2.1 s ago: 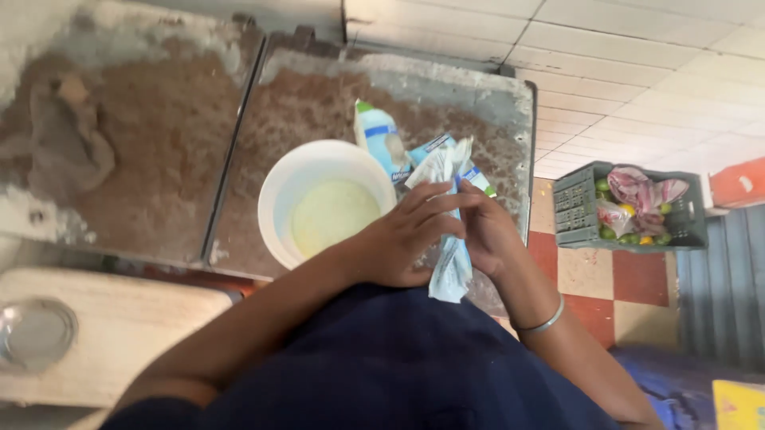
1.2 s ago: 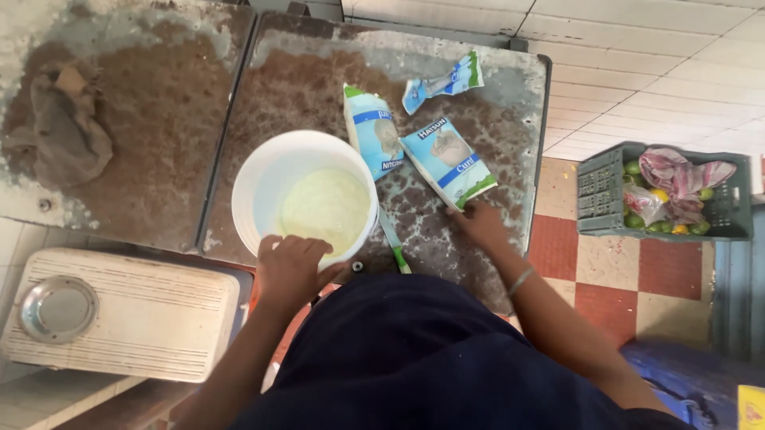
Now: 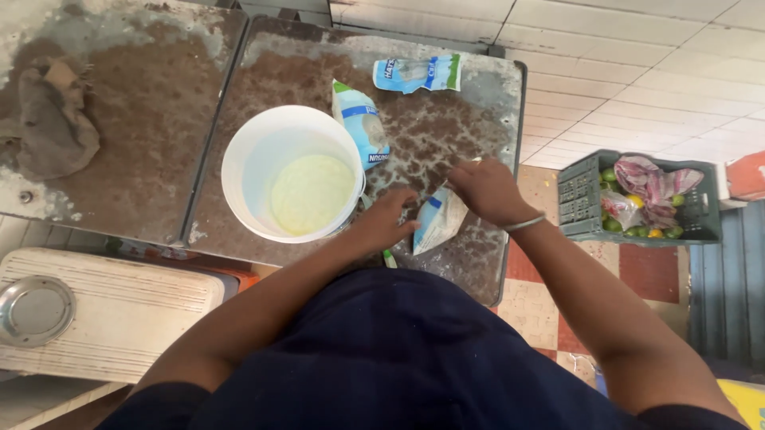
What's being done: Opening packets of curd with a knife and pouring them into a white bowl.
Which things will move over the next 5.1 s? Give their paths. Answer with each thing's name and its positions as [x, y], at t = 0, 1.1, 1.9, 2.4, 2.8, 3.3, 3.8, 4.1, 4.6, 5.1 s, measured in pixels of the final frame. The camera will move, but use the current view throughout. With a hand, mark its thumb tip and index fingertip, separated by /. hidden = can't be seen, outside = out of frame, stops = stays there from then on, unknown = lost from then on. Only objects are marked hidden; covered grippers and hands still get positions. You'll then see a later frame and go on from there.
blue and white curd packet: [440, 217] [439, 217] [435, 207] [427, 204] [426, 206] [428, 208] [428, 207] [427, 207] [421, 205] [419, 206]
green-handled knife: [388, 257] [388, 257] [410, 267] [479, 230] [461, 217] [457, 213] [453, 216] [450, 214] [439, 204] [434, 193]
left hand: [417, 223]/[415, 194] [446, 179]/[443, 176] [443, 171]/[441, 167] [431, 162]/[433, 154] [430, 164]/[431, 158] [428, 162]/[428, 157] [425, 164]/[428, 159] stops
right hand: [444, 196]/[450, 192] [434, 256]/[439, 258] [428, 280]/[421, 255] [488, 260]/[491, 243] [472, 242]/[476, 219] [467, 240]/[468, 214] [459, 238]/[460, 212] [457, 235]/[457, 212] [446, 227]/[448, 205] [437, 212]/[440, 192]

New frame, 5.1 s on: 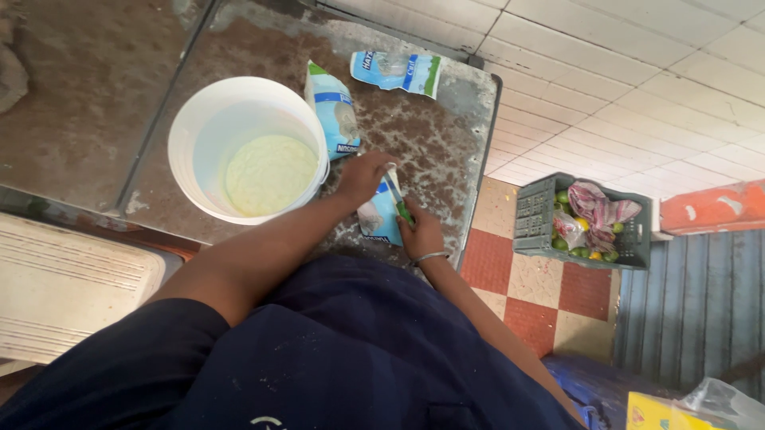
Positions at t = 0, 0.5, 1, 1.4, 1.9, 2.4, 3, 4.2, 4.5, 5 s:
blue and white curd packet: [380, 211] [381, 217] [387, 217] [386, 212] [398, 215] [427, 217] [419, 126] [288, 147] [293, 140] [315, 145]
green-handled knife: [398, 199] [395, 188] [405, 186] [459, 175] [421, 223] [426, 224] [433, 225] stops
left hand: [390, 166]/[396, 162] [383, 170]/[378, 165] [387, 170]/[385, 165] [382, 172]/[377, 168] [402, 185]/[400, 178] [434, 189]/[437, 177] [260, 152]/[250, 143] [294, 138]/[301, 121] [264, 157]/[267, 128] [275, 143]/[270, 132]
right hand: [399, 218]/[404, 199] [394, 204]/[399, 183] [406, 201]/[412, 179] [449, 206]/[459, 188] [430, 226]/[433, 220] [428, 202]/[394, 207] [506, 78]/[468, 77] [281, 105]/[302, 104] [295, 97]/[310, 98] [343, 96]/[358, 108]

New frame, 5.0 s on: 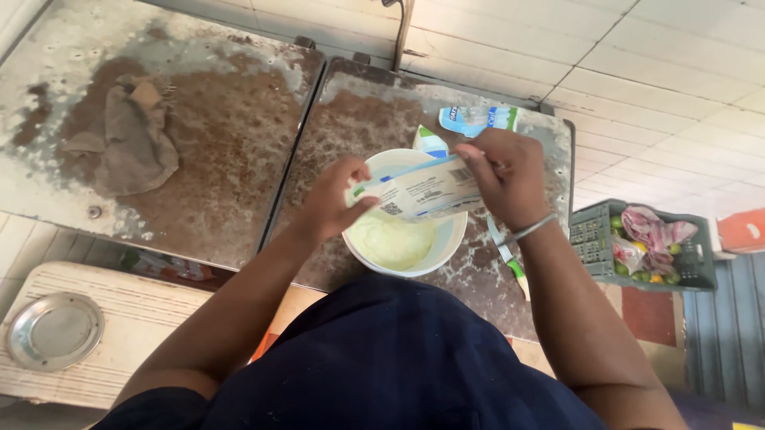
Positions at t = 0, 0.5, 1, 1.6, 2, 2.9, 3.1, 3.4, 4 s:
blue and white curd packet: [421, 189] [434, 188] [433, 198] [431, 191] [428, 188] [428, 206] [429, 205] [427, 205] [424, 201]
left hand: [376, 188]/[371, 178] [368, 192]/[364, 189] [453, 176]/[444, 161] [426, 167]/[418, 165] [422, 160]/[419, 161] [444, 189]/[426, 173] [441, 185]/[427, 177] [439, 174]/[440, 167] [439, 171]/[434, 165]
right hand: [457, 146]/[468, 155] [475, 136]/[481, 144] [448, 157]/[465, 159] [480, 179]/[483, 173] [462, 189]/[475, 184] [440, 179]/[452, 176] [450, 179]/[450, 176] [445, 177]/[449, 174] [458, 184]/[463, 173]

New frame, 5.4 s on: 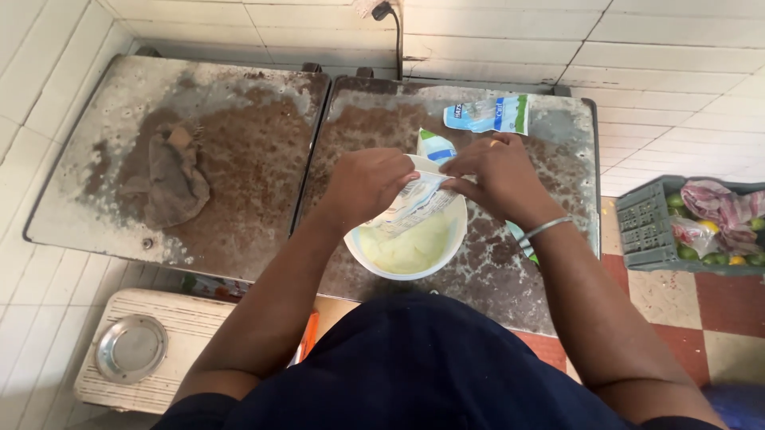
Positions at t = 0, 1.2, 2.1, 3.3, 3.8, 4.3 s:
blue and white curd packet: [410, 203] [424, 206] [420, 203] [422, 201] [427, 202] [435, 199]
left hand: [414, 175]/[404, 171] [427, 173]/[415, 166] [425, 174]/[415, 169] [426, 177]/[416, 172] [431, 177]/[425, 166] [431, 174]/[419, 171]
right hand: [438, 187]/[442, 173] [439, 180]/[437, 161] [436, 187]/[431, 167] [439, 184]/[437, 166] [441, 189]/[437, 167] [468, 177]/[465, 160]

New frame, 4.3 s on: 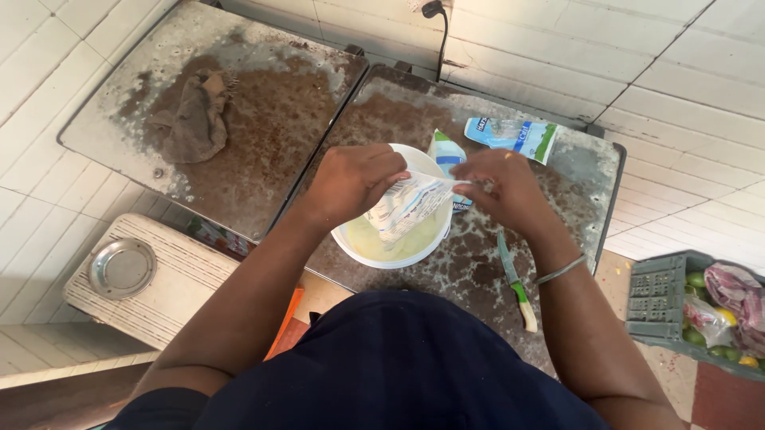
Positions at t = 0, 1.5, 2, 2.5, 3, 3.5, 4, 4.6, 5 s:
blue and white curd packet: [409, 203] [403, 204] [396, 195] [396, 194] [401, 187] [381, 207] [384, 175] [396, 190] [381, 187]
left hand: [407, 177]/[397, 171] [408, 180]/[403, 169] [406, 164]/[399, 153] [413, 161]/[399, 150] [409, 157]/[394, 149] [400, 128]/[383, 145] [377, 124]/[360, 124] [413, 150]/[397, 143] [405, 152]/[390, 145]
right hand: [449, 190]/[451, 174] [412, 188]/[411, 170] [412, 178]/[416, 162] [421, 174]/[425, 155] [434, 170]/[439, 152] [379, 190]/[406, 173] [405, 163]/[412, 161] [409, 159]/[423, 154] [412, 185]/[432, 175]

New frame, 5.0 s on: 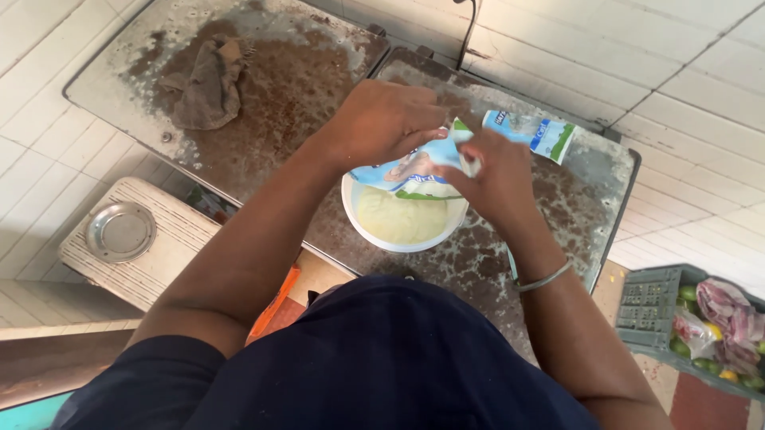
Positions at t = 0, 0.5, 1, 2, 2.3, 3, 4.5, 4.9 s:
blue and white curd packet: [409, 171] [411, 176] [414, 177] [410, 179] [420, 184] [404, 178] [398, 166] [396, 163]
left hand: [442, 136]/[426, 128] [448, 146]/[429, 134] [446, 150]/[426, 137] [438, 152]/[421, 143] [444, 155]/[426, 146] [430, 145]/[407, 135] [419, 127]/[401, 120] [414, 125]/[399, 119]
right hand: [439, 172]/[460, 164] [427, 175]/[453, 157] [429, 161]/[451, 153] [454, 181]/[470, 177] [442, 171]/[457, 163] [434, 190]/[450, 174] [435, 175]/[448, 161] [433, 176]/[452, 167]

